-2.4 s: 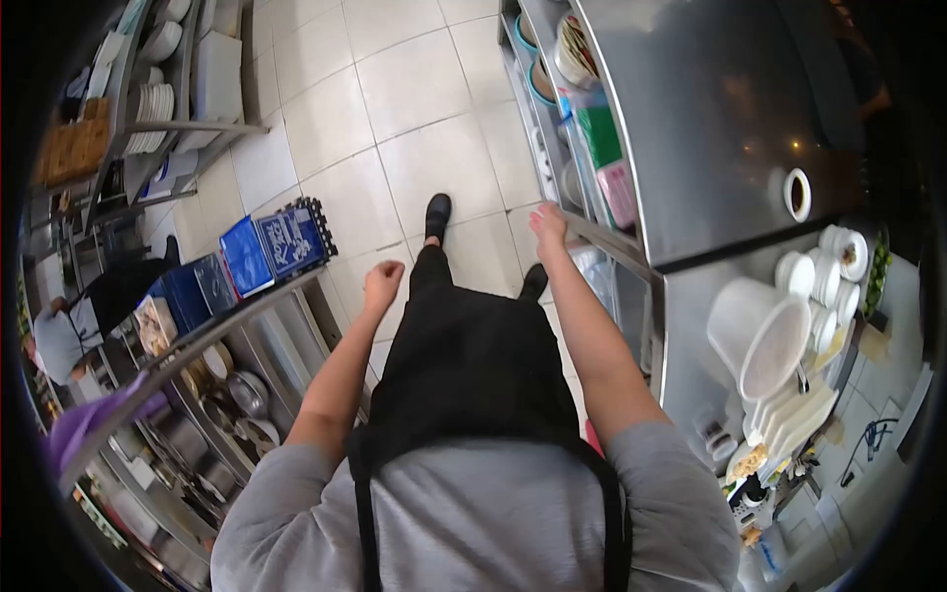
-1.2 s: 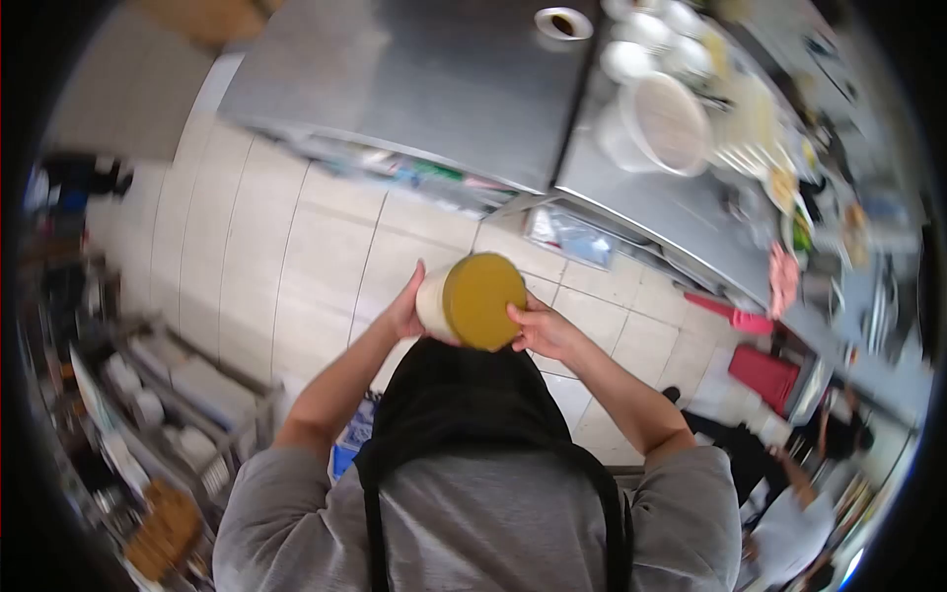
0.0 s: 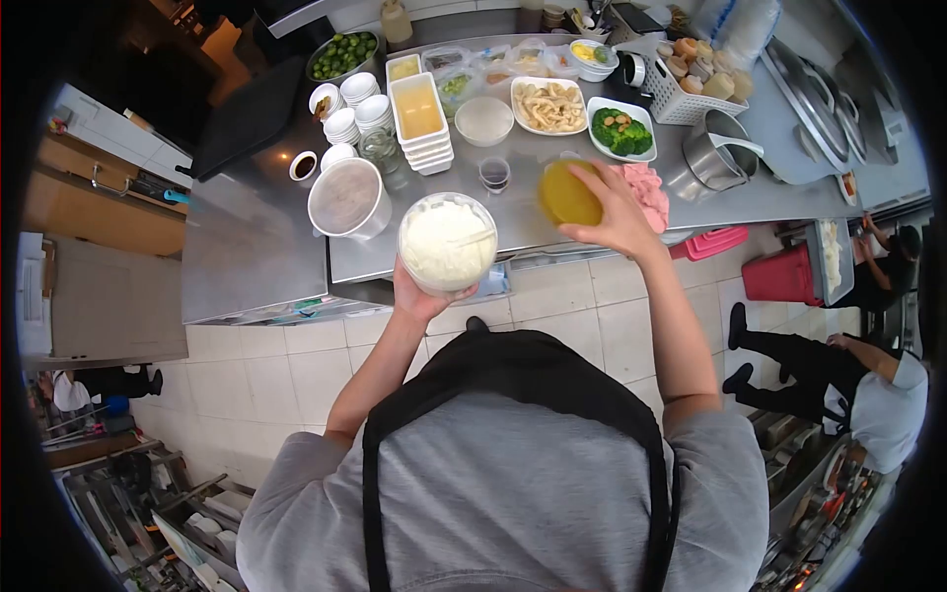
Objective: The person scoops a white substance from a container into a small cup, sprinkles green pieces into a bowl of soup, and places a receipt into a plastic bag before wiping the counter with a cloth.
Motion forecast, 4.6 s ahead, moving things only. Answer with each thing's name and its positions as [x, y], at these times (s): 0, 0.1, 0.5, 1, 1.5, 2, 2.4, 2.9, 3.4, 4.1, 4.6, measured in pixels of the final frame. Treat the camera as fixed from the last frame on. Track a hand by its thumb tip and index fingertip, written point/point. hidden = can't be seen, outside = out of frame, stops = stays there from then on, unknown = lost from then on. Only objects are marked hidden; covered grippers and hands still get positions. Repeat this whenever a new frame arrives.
clear round tub of white cream: [447, 246] [442, 234] [449, 215] [443, 199] stops
round yellow lid: [570, 192] [592, 207] stops
small clear sauce cup with lid, for white cream: hidden [556, 178] [556, 170] [458, 213] [393, 246] [421, 266] [428, 256] [430, 254] [402, 272] [420, 175] [415, 188]
white plastic spoon: [471, 240] [467, 224] [469, 206] [461, 202] [453, 199] [443, 194] [455, 188] [472, 203] [464, 183] [408, 165] [406, 178]
left hand: [408, 235]/[452, 223] [405, 229]/[447, 218] [413, 214]/[438, 214] [399, 181]/[435, 177] [338, 231]/[355, 214] [381, 254]/[403, 246] [398, 256]/[417, 248] [405, 254]/[418, 245] [374, 261]/[388, 246] [379, 200]/[400, 181] [376, 202]/[399, 182]
right hand: [568, 231]/[576, 162] [587, 235]/[598, 184] [555, 189]/[556, 173] [507, 208]/[488, 209] [464, 179]/[462, 175] [443, 180]/[441, 177] [470, 158]/[454, 162] [490, 178]/[478, 182] [496, 150]/[486, 154] [434, 108]/[405, 124] [439, 129]/[412, 141]

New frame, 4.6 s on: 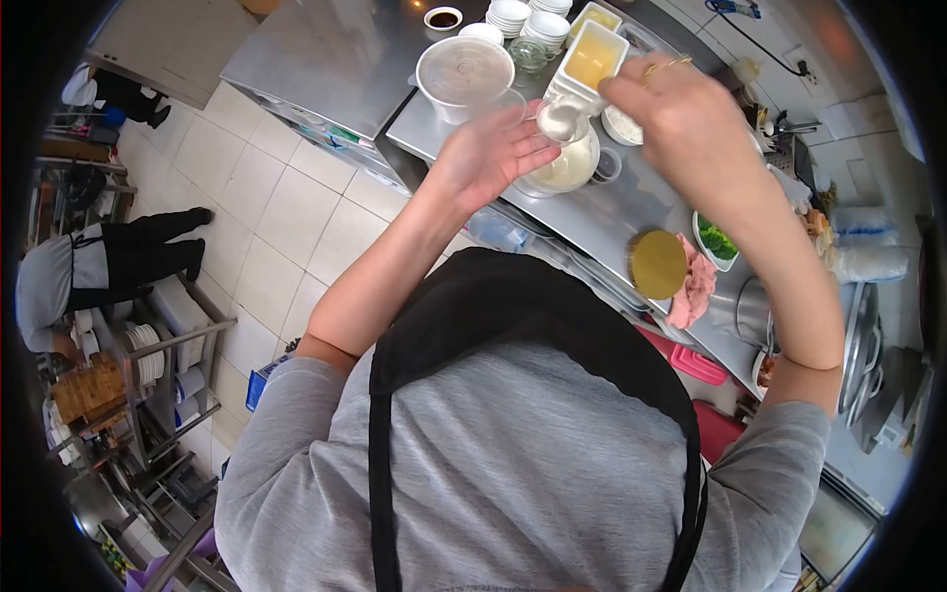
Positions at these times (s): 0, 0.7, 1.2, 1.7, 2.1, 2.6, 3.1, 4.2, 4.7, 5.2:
small clear sauce cup with lid, for white cream: [561, 124] [503, 118] [515, 128] [527, 139] [540, 137] [517, 142] [565, 160] [659, 209] stops
white plastic spoon: [580, 112] [599, 122] [566, 169] [583, 122] [565, 132] [576, 147] hidden hidden hidden hidden
left hand: [517, 102]/[546, 105] [461, 107]/[486, 101] unknown
right hand: [649, 105]/[620, 90] [660, 128]/[643, 112] [604, 167]/[596, 166] [646, 111]/[637, 95] [610, 142]/[600, 126] [625, 145]/[608, 127] [642, 183]/[632, 155] [677, 224]/[739, 195] [678, 218]/[714, 191] [689, 202]/[682, 200]

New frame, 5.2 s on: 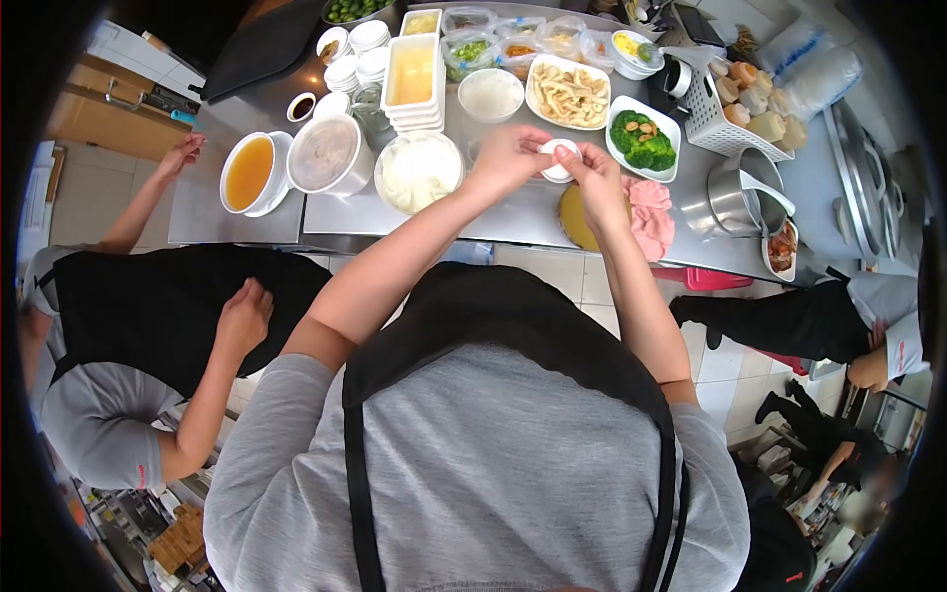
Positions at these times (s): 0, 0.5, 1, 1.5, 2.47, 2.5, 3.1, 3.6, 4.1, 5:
clear round tub of white cream: [419, 173] [419, 173] [419, 173] [419, 173] [396, 184] [394, 184] [378, 191] [383, 252] [320, 317] hidden
round yellow lid: [586, 218] [586, 218] [592, 199] [567, 208] [405, 176] [403, 176] [400, 181] [416, 229] [334, 304] hidden
small clear sauce cup with lid, for white cream: [559, 160] [534, 161] stops
left hand: [560, 153]/[550, 140] [493, 146]/[486, 117] [354, 194]/[364, 188] [366, 185]/[385, 184] [381, 156]/[402, 148] [381, 157]/[402, 148] [377, 191]/[386, 173] [380, 250]/[385, 239] [316, 314]/[325, 320] [325, 247]/[337, 240]
right hand: [559, 145]/[556, 146] [542, 147]/[560, 143] [579, 223]/[584, 152] [559, 242]/[553, 173] [405, 219]/[380, 144] [402, 215]/[375, 142] [377, 221]/[374, 152] [396, 227]/[411, 198] [396, 235]/[379, 210] [402, 225]/[387, 212]

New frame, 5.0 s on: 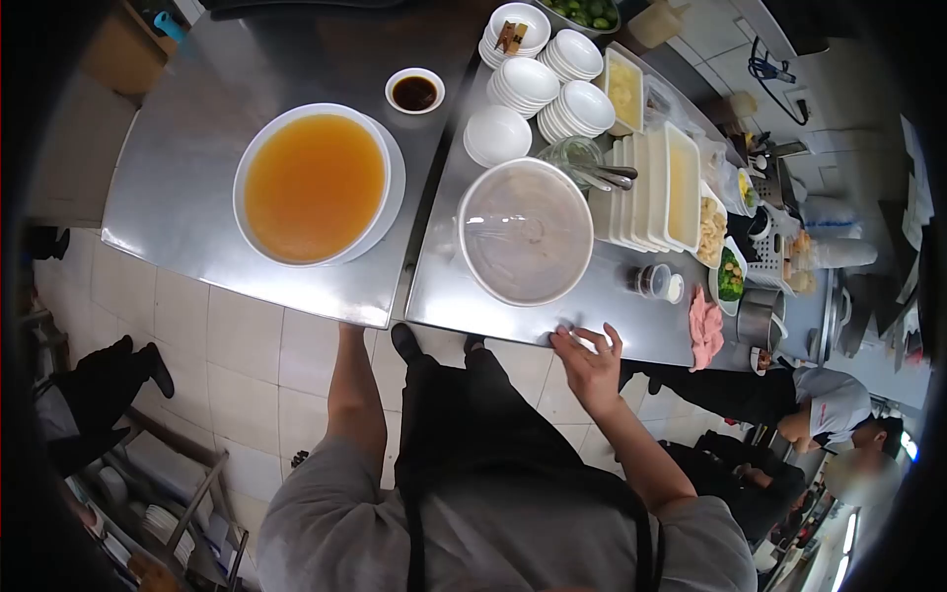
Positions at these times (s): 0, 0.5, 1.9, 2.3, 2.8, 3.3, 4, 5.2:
pink cloth: [704, 329] [704, 329] [704, 329] [704, 329] [704, 329] [704, 329] [724, 346] [703, 335]
pinch of chopped green onion: hidden hidden [395, 124] [313, 213] [339, 230] stops
left hand: [338, 282]/[350, 271] [343, 287]/[349, 282] [338, 404]/[335, 399] [332, 427]/[335, 431] [309, 388]/[309, 396] [376, 356]/[369, 348] [437, 361]/[422, 350] [663, 306]/[695, 284]
right hand: [569, 344]/[562, 328] [732, 155]/[730, 154] [375, 97]/[376, 88] [310, 134]/[309, 123] [329, 200]/[304, 159] [787, 328]/[786, 328] [748, 359]/[750, 351] [678, 309]/[695, 279]

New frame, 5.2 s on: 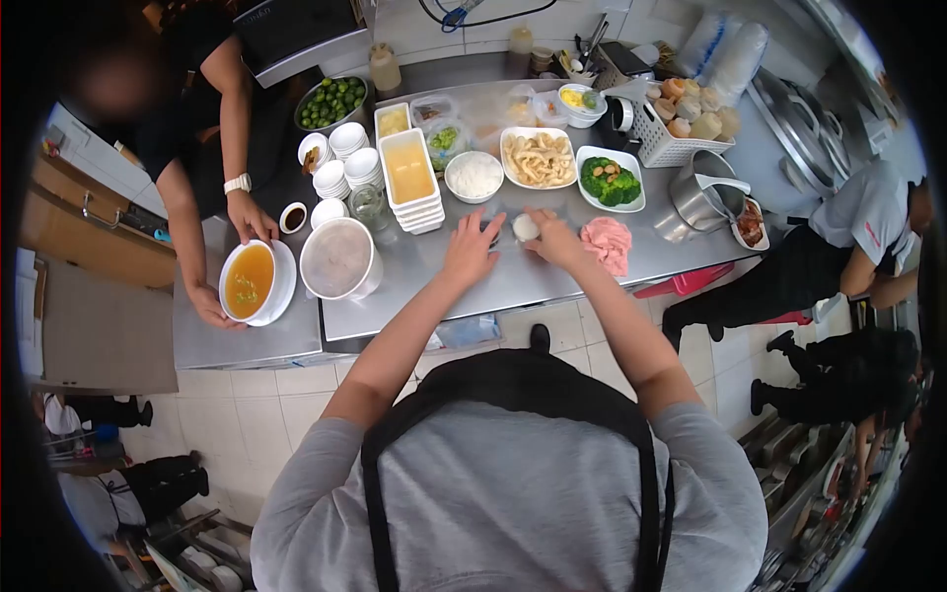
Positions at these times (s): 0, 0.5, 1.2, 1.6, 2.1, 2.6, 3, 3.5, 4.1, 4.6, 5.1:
small clear cup of dark sauce: [488, 231] [488, 231] [488, 231] [488, 231] [488, 231] [488, 231] [488, 231] [488, 231] [488, 231] [502, 227] [517, 223]
clear plastic bag: hidden hidden hidden hidden [673, 74] [595, 143] [540, 165] [490, 175] [474, 189] [477, 224] [461, 256]
left hand: [494, 246]/[503, 211] [541, 229]/[544, 200] [545, 231]/[537, 195] [555, 233]/[543, 194] [600, 210]/[602, 177] [617, 166]/[619, 137] [528, 151]/[518, 140] [410, 136]/[405, 125] [445, 176]/[445, 169] [438, 224]/[448, 210] [434, 280]/[441, 254]
right hand: [531, 240]/[529, 206] [647, 178]/[641, 160] [753, 27]/[753, 23] [771, 15]/[770, 13] [692, 56]/[696, 58] [629, 84]/[619, 84] [559, 160]/[552, 124] [528, 179]/[520, 156] [515, 182]/[511, 163] [513, 206]/[495, 202] [522, 203]/[514, 207]

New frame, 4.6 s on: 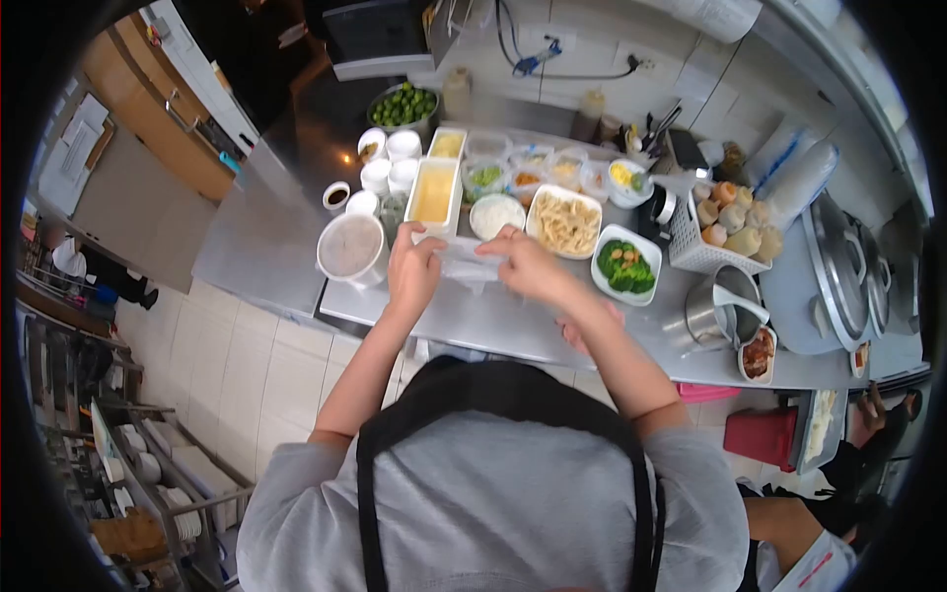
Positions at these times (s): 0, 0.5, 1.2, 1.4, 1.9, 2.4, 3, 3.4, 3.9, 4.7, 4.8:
small clear cup of dark sauce: [523, 277] [526, 277] [493, 274] [481, 253] hidden hidden hidden hidden hidden hidden hidden
clear plastic bag: [466, 263] [449, 286] [486, 261] [502, 264] [513, 271] [521, 265] [521, 265] [521, 261] [523, 280] [482, 266] [479, 271]
handful of small green limes: hidden hidden hidden hidden hidden hidden [398, 105] [415, 125] hidden hidden hidden
left hand: [429, 251]/[442, 242] [415, 297]/[430, 277] [509, 306]/[523, 278] [536, 317]/[554, 290] [505, 292]/[522, 260] [422, 103]/[419, 97] [397, 83]/[398, 81] [403, 119]/[421, 110] [536, 285]/[532, 280] [521, 302]/[492, 243] [522, 289]/[513, 250]
right hand: [499, 259]/[486, 249] [524, 259]/[520, 260] [500, 262]/[490, 258] [487, 252]/[476, 249] [497, 276]/[492, 267] [588, 260]/[584, 241] [599, 282]/[598, 265] [550, 280]/[544, 266] [564, 289]/[563, 284] [495, 277]/[491, 267] [489, 287]/[485, 275]

